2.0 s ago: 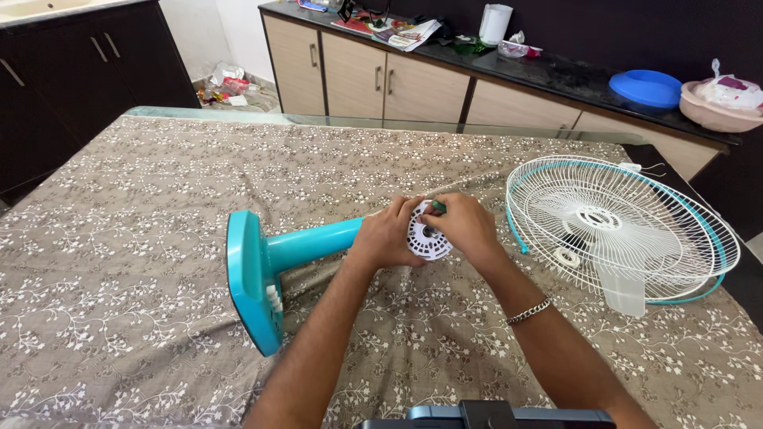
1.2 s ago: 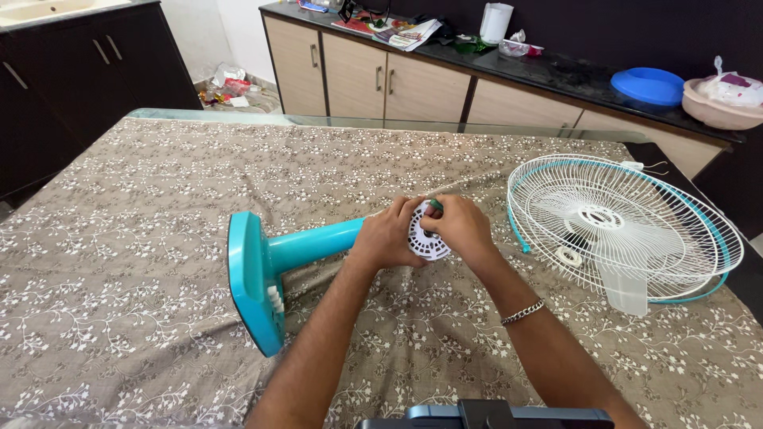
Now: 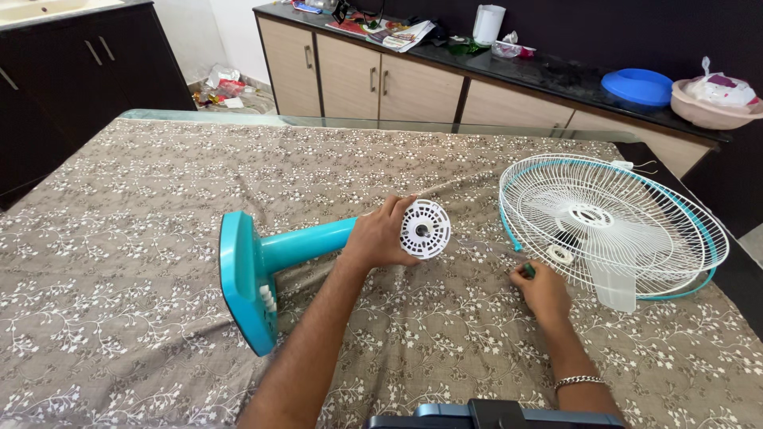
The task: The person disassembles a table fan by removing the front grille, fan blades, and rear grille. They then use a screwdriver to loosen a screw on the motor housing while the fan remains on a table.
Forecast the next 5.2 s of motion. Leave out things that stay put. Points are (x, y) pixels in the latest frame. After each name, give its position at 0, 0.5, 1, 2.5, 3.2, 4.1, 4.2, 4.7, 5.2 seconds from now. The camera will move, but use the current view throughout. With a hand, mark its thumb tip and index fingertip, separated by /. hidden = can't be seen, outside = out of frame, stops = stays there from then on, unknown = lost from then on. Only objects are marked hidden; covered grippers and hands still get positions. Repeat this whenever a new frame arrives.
green-handled screwdriver: (527, 271) (536, 263) (505, 264) (433, 229) (413, 230) hidden hidden hidden hidden
left hand: (418, 264)/(410, 195) (422, 263)/(412, 193) (407, 259)/(405, 193) (410, 258)/(405, 192) (408, 258)/(404, 192) stops
right hand: (512, 274)/(516, 278) (525, 258)/(522, 256) (497, 266)/(494, 251) (420, 231)/(433, 224) (407, 241)/(407, 222) (411, 243)/(405, 228) stops

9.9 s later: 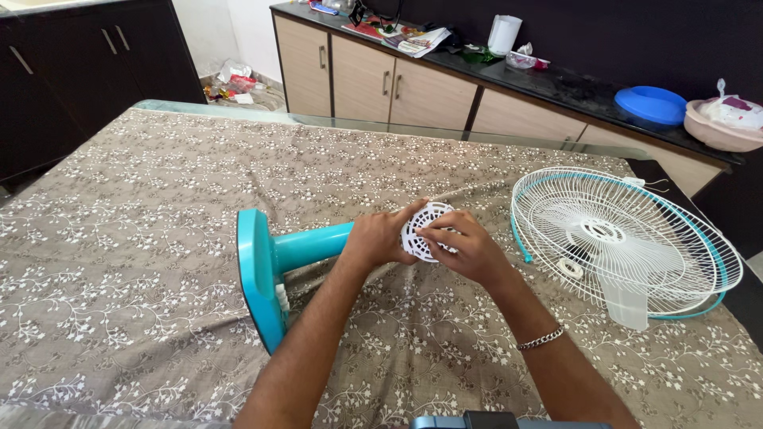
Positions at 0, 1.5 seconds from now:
right hand: (428, 247)/(422, 234) (465, 214)/(458, 207)

